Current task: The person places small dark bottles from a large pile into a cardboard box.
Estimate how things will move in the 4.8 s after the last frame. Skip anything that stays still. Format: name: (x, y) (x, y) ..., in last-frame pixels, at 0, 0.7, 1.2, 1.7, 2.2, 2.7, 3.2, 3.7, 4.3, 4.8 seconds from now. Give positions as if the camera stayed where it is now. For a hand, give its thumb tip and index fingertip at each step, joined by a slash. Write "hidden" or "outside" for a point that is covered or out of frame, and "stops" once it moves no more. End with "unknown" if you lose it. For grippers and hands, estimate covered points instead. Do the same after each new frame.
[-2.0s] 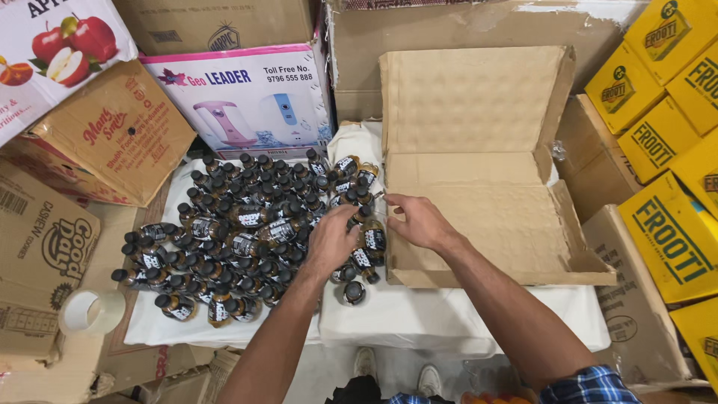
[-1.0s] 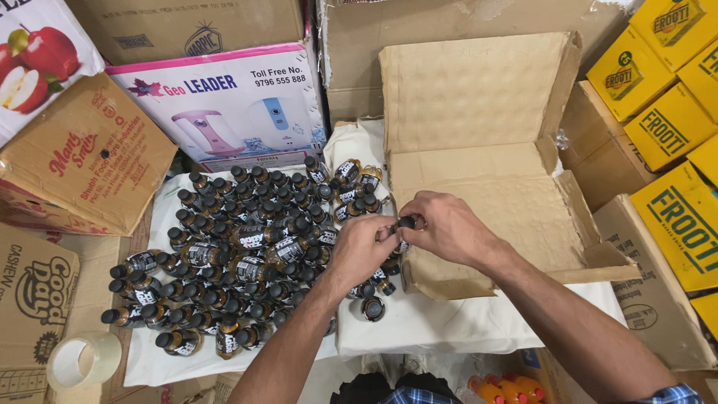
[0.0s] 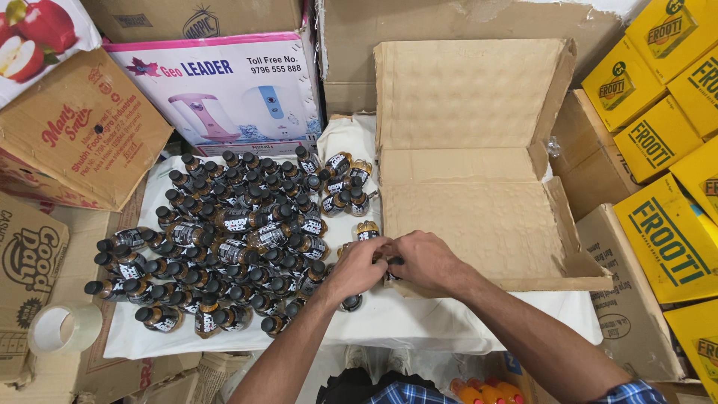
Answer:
small dark bottle with black cap: (335, 202) (335, 202) (339, 200) (342, 201) (340, 204) (410, 242) (419, 265) (419, 268) stops
left hand: (383, 261)/(394, 245) (385, 257)/(395, 241) (343, 207)/(344, 185) (338, 215)/(334, 207) (332, 209)/(334, 194) (411, 247)/(410, 217) (417, 272)/(416, 260) (417, 273)/(417, 263) (391, 250)/(400, 234) (344, 218)/(343, 196)
right hand: (393, 268)/(397, 265) (395, 258)/(390, 252) (355, 206)/(351, 187) (342, 204)/(336, 193) (335, 206)/(328, 193) (416, 246)/(404, 241) (428, 266)/(421, 268) (422, 274)/(417, 268) (417, 253)/(407, 237) (373, 206)/(365, 188)

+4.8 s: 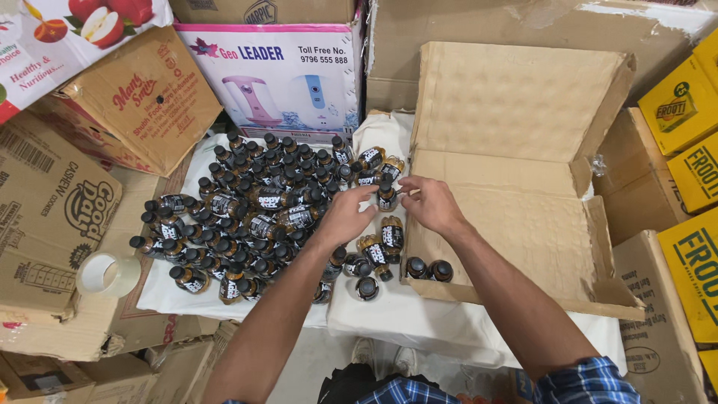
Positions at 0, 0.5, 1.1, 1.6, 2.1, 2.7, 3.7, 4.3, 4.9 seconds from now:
small dark bottle with black cap: (386, 195) (387, 193) (401, 205) (466, 235) (474, 271) (471, 277) hidden hidden (471, 278)
small dark bottle with black cap: (365, 176) (365, 176) (365, 176) (365, 176) (365, 176) (365, 176) (380, 191) (387, 197) (464, 205)
left hand: (375, 208)/(377, 187) (385, 210)/(380, 194) (393, 211)/(396, 192) (453, 237)/(464, 218) (475, 267)/(478, 254) (462, 269)/(472, 263) (391, 215)/(388, 193) (390, 209)/(388, 185) (471, 220)/(478, 193)
right hand: (404, 201)/(399, 183) (386, 197)/(388, 187) (403, 210)/(405, 198) (472, 236)/(474, 222) (481, 279)/(477, 264) (483, 275)/(476, 274) (396, 212)/(400, 207) (383, 194)/(394, 194) (466, 204)/(468, 193)

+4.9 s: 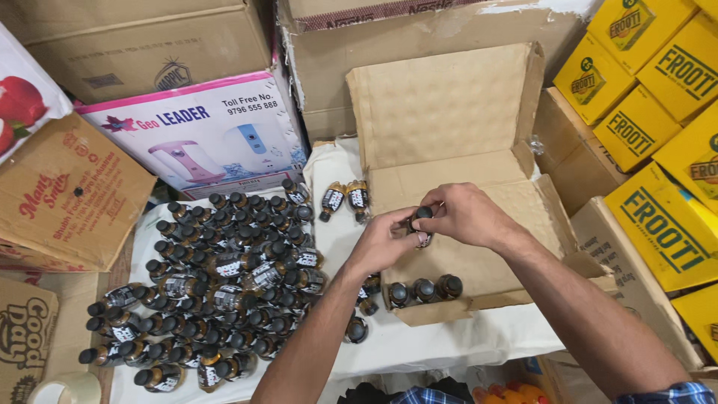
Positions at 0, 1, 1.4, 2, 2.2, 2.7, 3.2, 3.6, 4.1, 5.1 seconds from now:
small dark bottle with black cap: (422, 223) (471, 281) stops
small dark bottle with black cap: (332, 200) (332, 200) (332, 200) (332, 200) (332, 200) (330, 199) (335, 211) (374, 206) (498, 237) (504, 277)
left hand: (432, 238)/(431, 208) (483, 292)/(478, 285) (484, 278)/(482, 269) (368, 239)/(352, 219) (344, 226)/(323, 221) (324, 209)/(322, 219) (336, 208)/(325, 208) (378, 218)/(368, 202) (507, 256)/(490, 229) (509, 279)/(515, 276)
right hand: (422, 225)/(422, 212) (490, 292)/(489, 281) (489, 264)/(484, 267) (386, 226)/(374, 207) (349, 221)/(337, 208) (323, 227)/(311, 214) (333, 208)/(330, 199) (365, 208)/(374, 193) (515, 238)/(498, 227) (510, 279)/(509, 274)

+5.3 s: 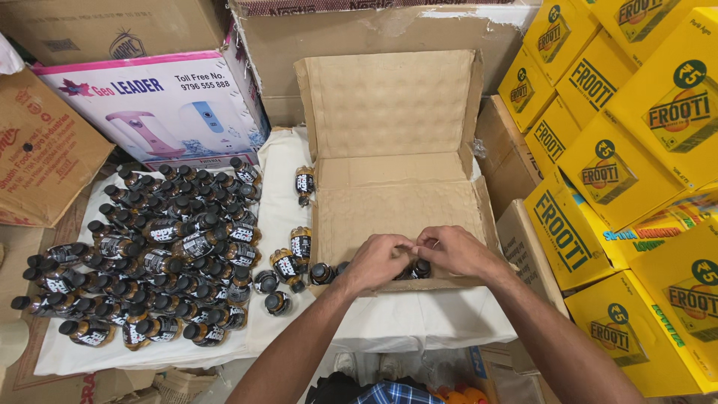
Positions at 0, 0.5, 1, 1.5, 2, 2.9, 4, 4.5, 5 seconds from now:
small dark bottle with black cap: (304, 183) (304, 183) (304, 183) (303, 180) (313, 177) (451, 233) (440, 268) stops
left hand: (407, 256)/(418, 252) (340, 213)/(344, 203) (276, 183)/(285, 194) (269, 178)/(283, 184) (291, 176)/(296, 160) (457, 245)/(459, 219) (434, 253)/(440, 258) (395, 241)/(403, 227) (294, 241)/(301, 221)
right hand: (416, 253)/(419, 250) (364, 207)/(360, 195) (299, 196)/(293, 192) (299, 190)/(292, 185) (297, 168)/(307, 161) (448, 227)/(454, 219) (445, 248)/(453, 259) (413, 230)/(412, 207) (317, 239)/(312, 215)

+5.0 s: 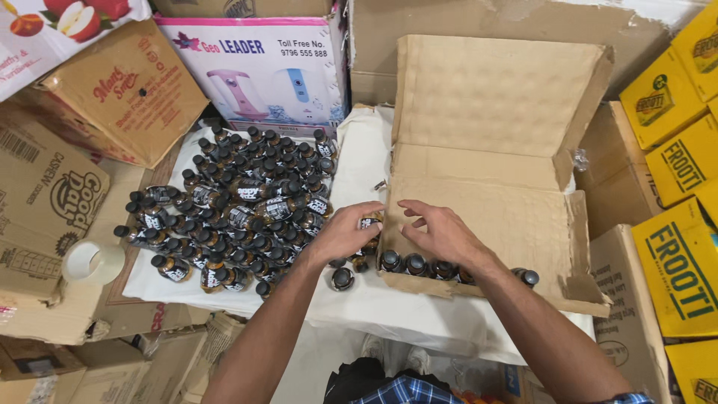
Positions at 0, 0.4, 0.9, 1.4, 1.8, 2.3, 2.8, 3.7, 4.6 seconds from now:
small dark bottle with black cap: (332, 253) (324, 253) (329, 254) (330, 245) (373, 219) (514, 237) (563, 281) (555, 284) (554, 284)
left hand: (378, 226)/(385, 206) (328, 251)/(336, 235) (329, 262)/(340, 247) (329, 255)/(338, 230) (373, 224)/(379, 208) (512, 242)/(515, 225) (565, 273)/(567, 271) (552, 273)/(559, 270) (373, 227)/(383, 209)
right hand: (403, 229)/(399, 203) (342, 252)/(335, 239) (334, 261)/(337, 255) (330, 245)/(338, 241) (367, 214)/(374, 209) (518, 236)/(520, 226) (573, 281)/(568, 272) (575, 274)/(566, 266) (422, 227)/(414, 206)

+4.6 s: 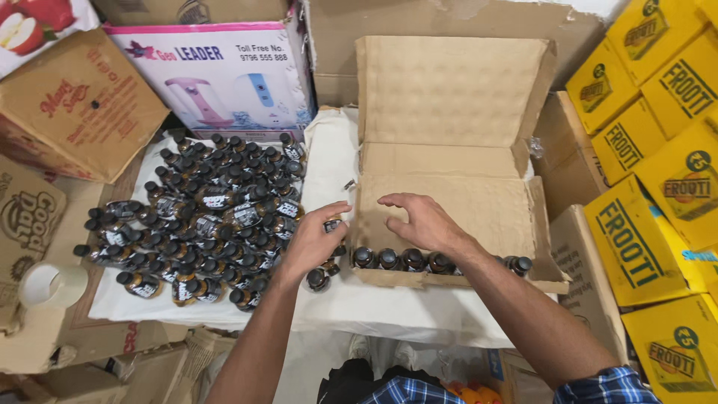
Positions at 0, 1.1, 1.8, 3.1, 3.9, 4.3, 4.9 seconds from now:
small dark bottle with black cap: (317, 278) (319, 279) (411, 223) (550, 264) (547, 271) stops
left hand: (342, 225)/(351, 206) (310, 285)/(312, 274) (398, 224)/(410, 212) (547, 260)/(555, 257) (534, 246)/(541, 249) (468, 216)/(475, 190) (319, 209)/(323, 185)
right hand: (389, 221)/(381, 201) (316, 287)/(315, 281) (415, 228)/(407, 211) (558, 269)/(553, 255) (557, 248)/(549, 241) (498, 219)/(496, 188) (368, 201)/(358, 175)

